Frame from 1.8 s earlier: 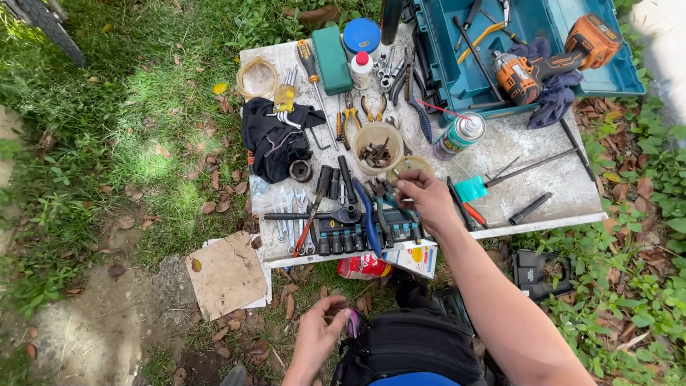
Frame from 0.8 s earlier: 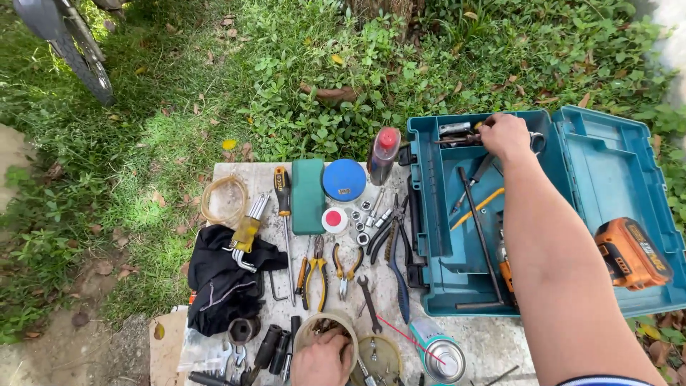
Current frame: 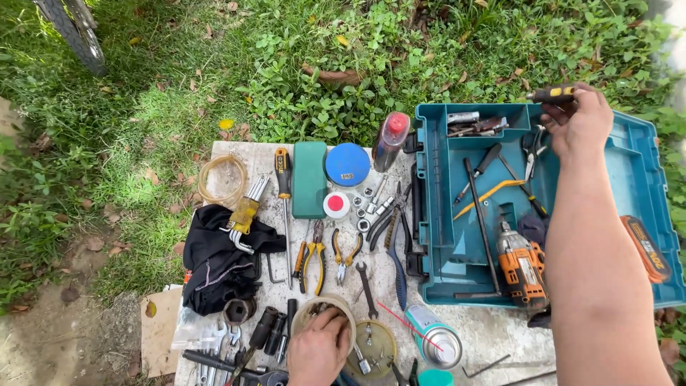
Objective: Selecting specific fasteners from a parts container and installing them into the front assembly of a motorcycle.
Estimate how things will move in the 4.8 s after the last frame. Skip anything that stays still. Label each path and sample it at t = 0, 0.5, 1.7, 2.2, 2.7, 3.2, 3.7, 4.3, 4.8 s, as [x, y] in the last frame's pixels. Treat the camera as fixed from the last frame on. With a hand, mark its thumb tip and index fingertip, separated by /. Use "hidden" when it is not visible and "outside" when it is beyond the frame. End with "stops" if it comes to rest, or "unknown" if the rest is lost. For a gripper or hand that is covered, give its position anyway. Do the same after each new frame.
stubby black and yellow screwdriver: [554, 95] [579, 321] hidden hidden hidden outside outside outside outside
metal screwdriver bit: hidden [281, 341] outside [273, 359] hidden hidden hidden outside outside
left hand: [347, 329]/[345, 321] [278, 349]/[267, 337] outside [265, 370]/[268, 354] outside/[360, 382] outside outside outside outside
right hand: [578, 96]/[575, 85] [604, 303]/[585, 295] [338, 317]/[335, 323] [321, 314]/[322, 316] outside outside outside outside outside

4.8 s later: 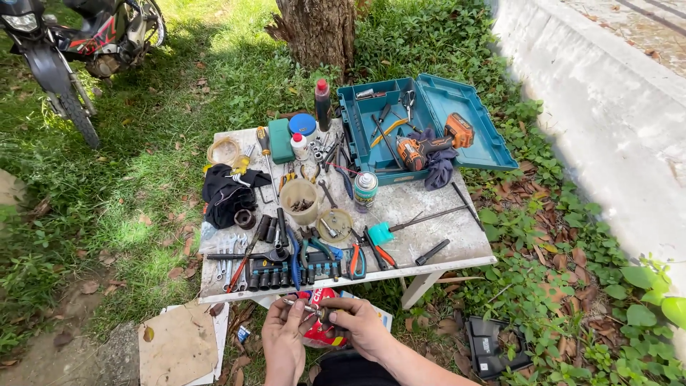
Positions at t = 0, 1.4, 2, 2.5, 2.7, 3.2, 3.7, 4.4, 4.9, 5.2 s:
stubby black and yellow screwdriver: [327, 316] outside outside hidden hidden hidden hidden hidden hidden hidden
left hand: [298, 303]/[294, 298] outside unknown
right hand: [328, 315]/[319, 303] outside outside unknown

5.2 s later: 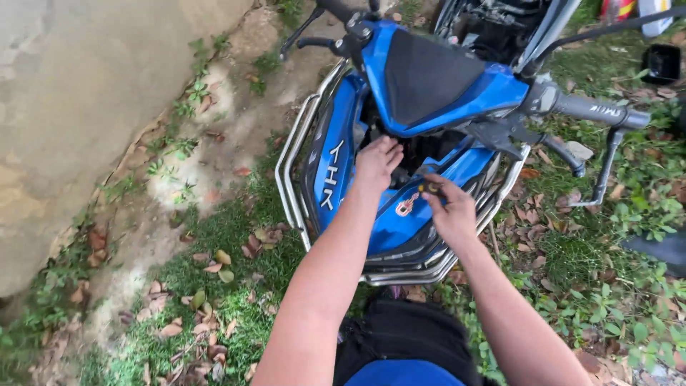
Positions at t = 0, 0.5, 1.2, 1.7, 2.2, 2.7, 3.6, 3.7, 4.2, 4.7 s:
stubby black and yellow screwdriver: [428, 188] hidden hidden hidden hidden hidden hidden hidden hidden [390, 145]
left hand: [387, 138]/[390, 136] [387, 137]/[384, 136] [391, 143]/[389, 125] [393, 141]/[389, 124] [393, 139]/[388, 123] [393, 140]/[390, 125] [394, 137]/[391, 124] [392, 137]/[390, 125] [389, 165]/[391, 141] [362, 124]/[365, 110]
right hand: [421, 192]/[424, 183] [394, 161]/[394, 148] [386, 154]/[390, 151] [387, 154]/[393, 149] [385, 150]/[390, 145] stops

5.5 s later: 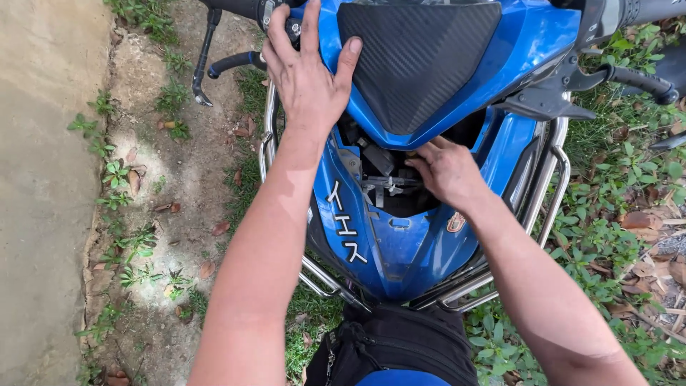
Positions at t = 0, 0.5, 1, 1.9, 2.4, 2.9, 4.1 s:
stubby black and yellow screwdriver: [411, 157] [414, 154] [428, 154] [431, 153] hidden hidden hidden
motorcycle handlebar with blue and black cowl: [416, 62] [423, 63] [430, 64] [427, 71] stops
right hand: [409, 161]/[406, 149] [409, 163]/[409, 148] [427, 162]/[428, 152] [424, 157]/[435, 152] [418, 159]/[432, 153] [418, 169]/[427, 150] [418, 162]/[425, 163]

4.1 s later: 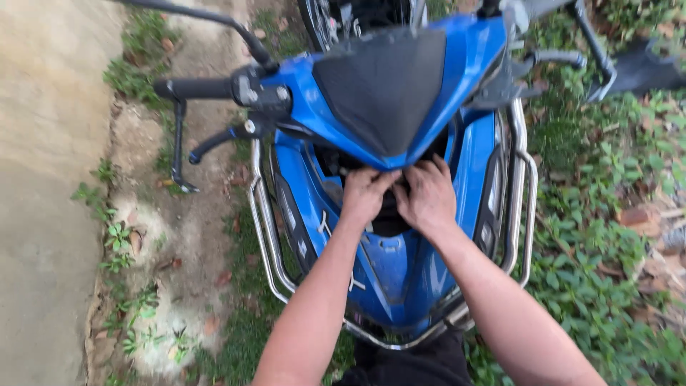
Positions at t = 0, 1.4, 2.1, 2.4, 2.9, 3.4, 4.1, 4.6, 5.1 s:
left hand: [396, 170]/[396, 171] [397, 170]/[399, 166] [400, 171]/[399, 166] [398, 171]/[399, 167] [395, 172]/[397, 168] [393, 174]/[395, 169] [392, 175]/[392, 171] [224, 69]/[220, 71] [228, 80]/[227, 97]

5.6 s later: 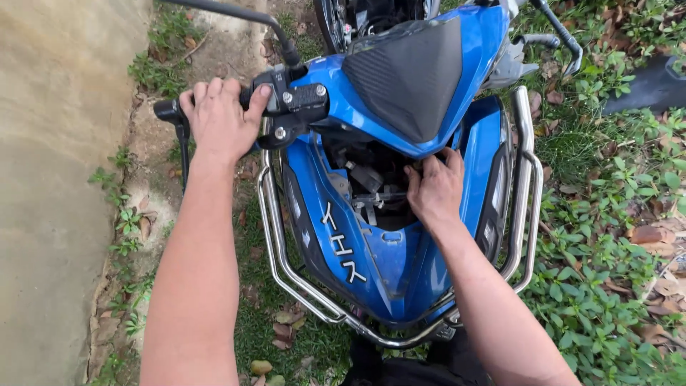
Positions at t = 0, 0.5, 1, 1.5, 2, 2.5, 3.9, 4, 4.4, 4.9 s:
stubby black and yellow screwdriver: hidden [410, 167] [418, 167] [420, 144] [418, 147] [420, 146] hidden hidden hidden hidden
metal screwdriver bit: hidden hidden [421, 148] [423, 135] [419, 140] [421, 139] [423, 124] [423, 123] [424, 118] [422, 124]
left hand: [264, 89]/[241, 97] [264, 89]/[242, 89] [334, 167]/[329, 167] [424, 166]/[400, 164] [428, 159]/[401, 164] [428, 166]/[403, 167] [419, 176]/[411, 164] [420, 176]/[412, 162] [420, 174]/[414, 166] [431, 154]/[402, 152]
right hand: [406, 169]/[420, 166] [402, 175]/[415, 172] [408, 165]/[424, 154] [416, 153]/[417, 140] [418, 157]/[409, 142] [419, 153]/[408, 142] [420, 136]/[421, 123] [421, 136]/[423, 122] [422, 128]/[426, 120] [416, 134]/[421, 126]

